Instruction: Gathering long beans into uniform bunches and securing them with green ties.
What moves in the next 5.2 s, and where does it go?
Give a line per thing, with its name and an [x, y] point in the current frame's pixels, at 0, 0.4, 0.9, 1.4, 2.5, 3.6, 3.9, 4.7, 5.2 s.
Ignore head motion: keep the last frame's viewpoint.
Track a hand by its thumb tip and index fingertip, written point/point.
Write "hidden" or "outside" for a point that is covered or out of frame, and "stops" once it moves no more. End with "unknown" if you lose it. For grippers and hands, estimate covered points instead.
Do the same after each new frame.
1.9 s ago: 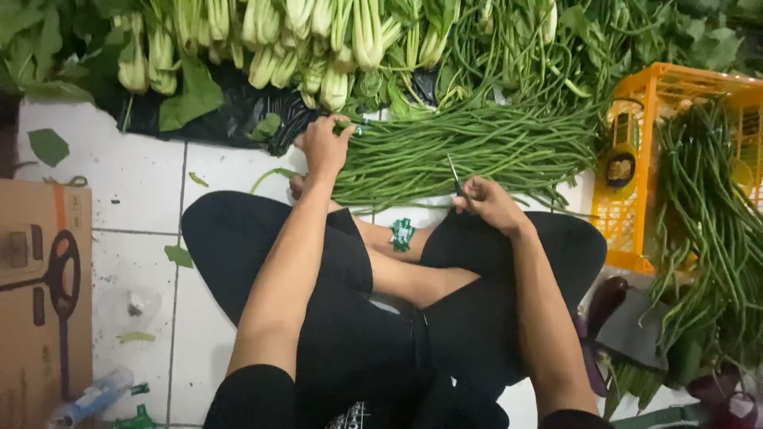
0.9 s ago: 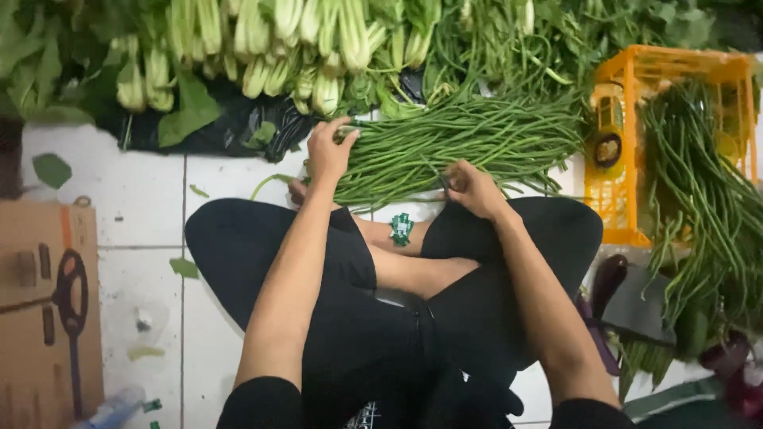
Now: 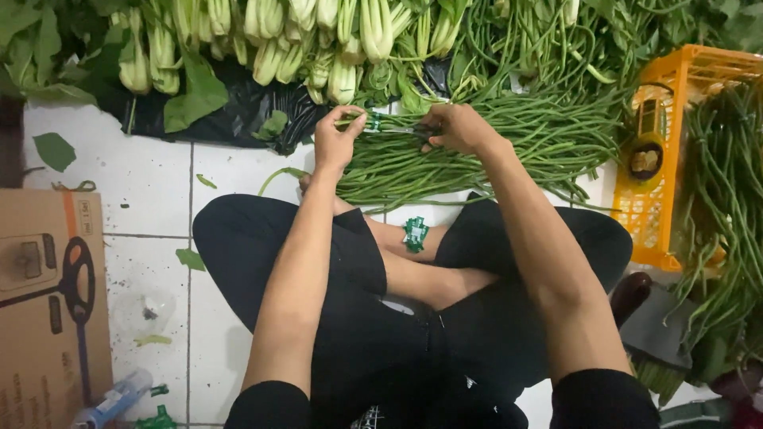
scissors with black and red handles: [414, 130] [411, 132] [407, 133] [405, 135] [406, 128] [426, 165] [448, 210] [456, 230] [457, 248]
small bunch of long beans: [420, 120] [417, 122] [412, 123] [410, 123] [413, 121] [446, 123] hidden hidden hidden
green and white tie: [374, 122] [375, 123] [373, 122] [372, 124] [375, 119] [399, 157] [418, 204] [422, 216] [417, 214]
left hand: [363, 117]/[362, 113] [363, 118]/[362, 113] [361, 118]/[362, 113] [362, 119]/[361, 115] [366, 127]/[366, 119] [352, 127]/[356, 113] [366, 141]/[371, 132] [411, 207]/[426, 210] [409, 213]/[424, 214]
right hand: [430, 145]/[426, 124] [422, 145]/[418, 125] [416, 145]/[414, 130] [419, 147]/[415, 133] [418, 141]/[417, 129] [434, 184]/[443, 167] [465, 225]/[464, 207] [468, 243]/[471, 228] [473, 258]/[473, 245]

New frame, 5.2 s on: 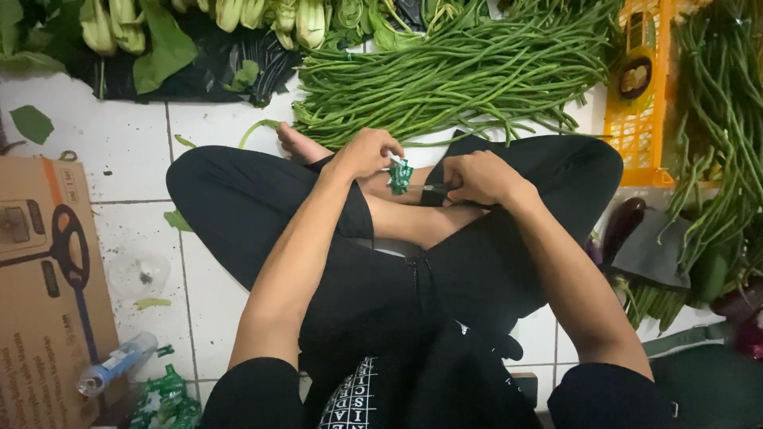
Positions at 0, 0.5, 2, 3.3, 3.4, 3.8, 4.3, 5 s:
scissors with black and red handles: [436, 187] [431, 188] [449, 127] [416, 103] [413, 94] [394, 74] stops
green and white tie: [348, 56] [348, 56] hidden [355, 49] [355, 49] [362, 51] stops
left hand: [387, 158]/[403, 157] [393, 151]/[393, 145] [340, 63]/[351, 55] [345, 40]/[341, 46] [344, 44]/[339, 47] [350, 48]/[350, 40] [351, 48]/[354, 36] [353, 46]/[359, 39]
right hand: [453, 196]/[452, 184] [442, 197]/[454, 187] [462, 146]/[463, 128] [427, 116]/[425, 96] [424, 110]/[423, 91] [404, 92]/[406, 73] stops

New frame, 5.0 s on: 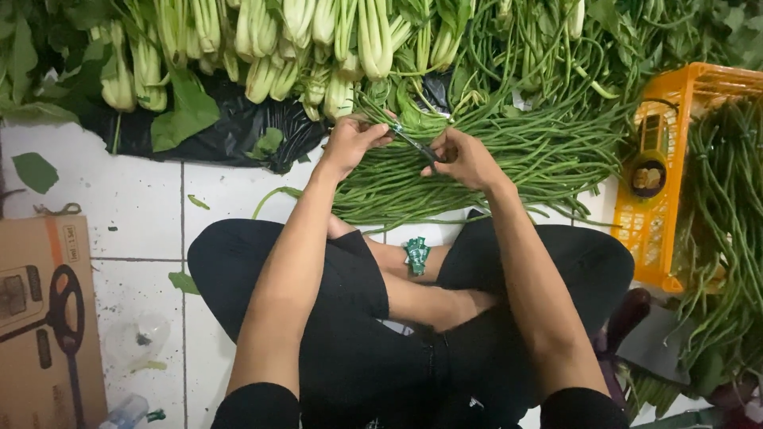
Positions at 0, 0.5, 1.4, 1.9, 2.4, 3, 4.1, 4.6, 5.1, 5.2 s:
scissors with black and red handles: [424, 151] [425, 153] [433, 148] [455, 151] [411, 128] [416, 141] [426, 235] [443, 236] [461, 237] [461, 231]
small bunch of long beans: [463, 129] [463, 129] [427, 139] [441, 144] [407, 151] [407, 155] hidden hidden hidden hidden
green and white tie: [396, 129] [397, 129] hidden hidden [405, 129] [405, 138] [416, 240] hidden hidden hidden
left hand: [384, 127]/[390, 119] [387, 128]/[392, 123] [390, 144]/[393, 133] [389, 158]/[393, 149] [393, 165]/[399, 159] [390, 157]/[393, 151] [356, 143]/[335, 112] [472, 416]/[480, 386] outside outside
right hand: [431, 169]/[434, 150] [429, 173]/[432, 151] [424, 159]/[441, 148] [453, 157]/[459, 143] [413, 140]/[406, 119] [420, 150]/[413, 129] [430, 232]/[425, 227] [474, 280]/[478, 273] [456, 249]/[454, 234] [459, 245]/[456, 227]

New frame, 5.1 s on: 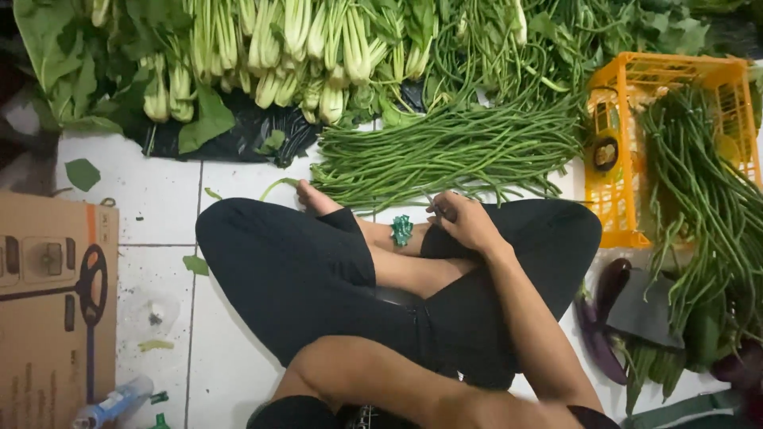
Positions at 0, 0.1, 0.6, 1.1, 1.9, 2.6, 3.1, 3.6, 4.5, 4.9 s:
scissors with black and red handles: [439, 211] [440, 206] [439, 206] [439, 209] [445, 201] [471, 183] [507, 188] [419, 207] stops
large pile of long beans: [444, 153] [444, 153] [444, 153] [444, 153] [444, 153] [444, 153] [444, 153] [444, 153] [426, 139] [433, 143]
left hand: outside outside outside outside [495, 412]/[522, 423] [417, 216]/[422, 214] [410, 189]/[405, 186] [403, 188]/[398, 187] [387, 173]/[388, 183] [388, 166]/[388, 166]
right hand: [435, 222]/[433, 209] [439, 220]/[434, 203] [430, 220]/[435, 203] [436, 217]/[436, 206] [439, 211]/[445, 190] [478, 201]/[486, 192] [516, 206]/[523, 196] [431, 215]/[428, 208] [360, 140]/[377, 148] [371, 152]/[382, 144]

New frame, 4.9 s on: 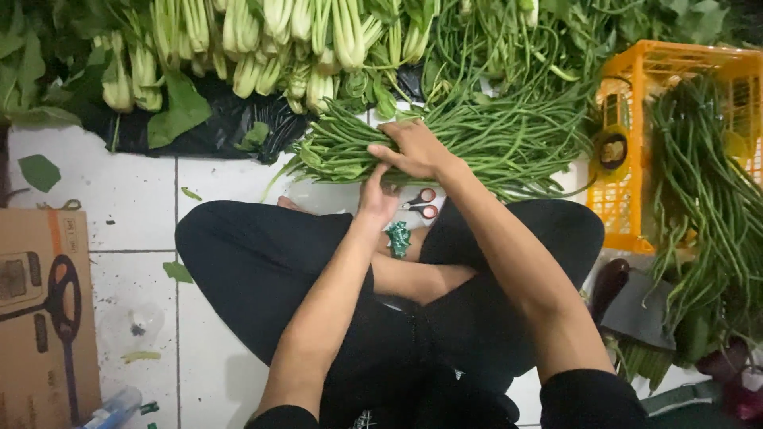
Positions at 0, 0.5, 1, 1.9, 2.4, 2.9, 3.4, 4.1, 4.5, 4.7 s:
large pile of long beans: [444, 143] [460, 149] [527, 122] [520, 40] [517, 60] stops
bundle of tied long beans: [701, 185] [701, 185] [701, 185] [701, 185] [701, 185] [701, 185] [721, 212] [707, 213] stops
left hand: [388, 158]/[388, 155] [413, 170]/[400, 146] [508, 163]/[495, 112] outside [388, 195]/[388, 184] [379, 195]/[375, 186] [373, 190]/[371, 186] stops
right hand: [372, 148]/[383, 136] [401, 192]/[414, 127] [458, 171]/[519, 131] outside [512, 175]/[524, 143] [671, 152]/[701, 139] [668, 161]/[741, 164] [650, 173]/[729, 156] [654, 174]/[731, 159] [651, 174]/[725, 162]

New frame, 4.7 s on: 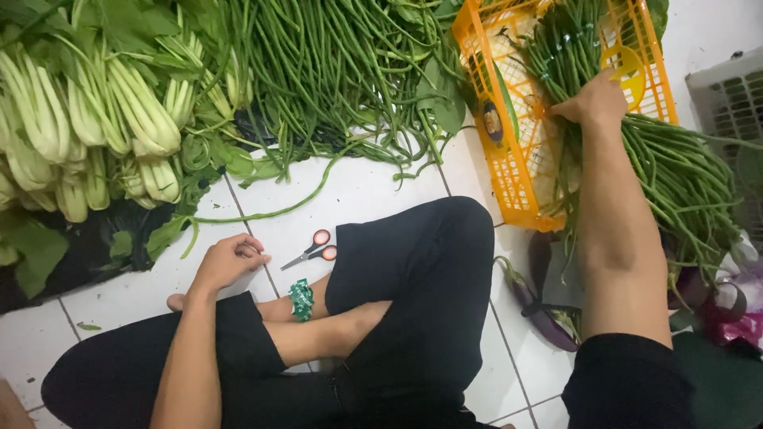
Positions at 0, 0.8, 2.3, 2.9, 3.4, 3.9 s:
bundle of tied long beans: [616, 131] [621, 132] [588, 142] [589, 136] [591, 142] [588, 149]
right hand: [550, 114]/[615, 73] [567, 111]/[612, 76] [546, 122]/[572, 114] [558, 111]/[576, 113] [553, 126]/[592, 82] [540, 141]/[584, 102]

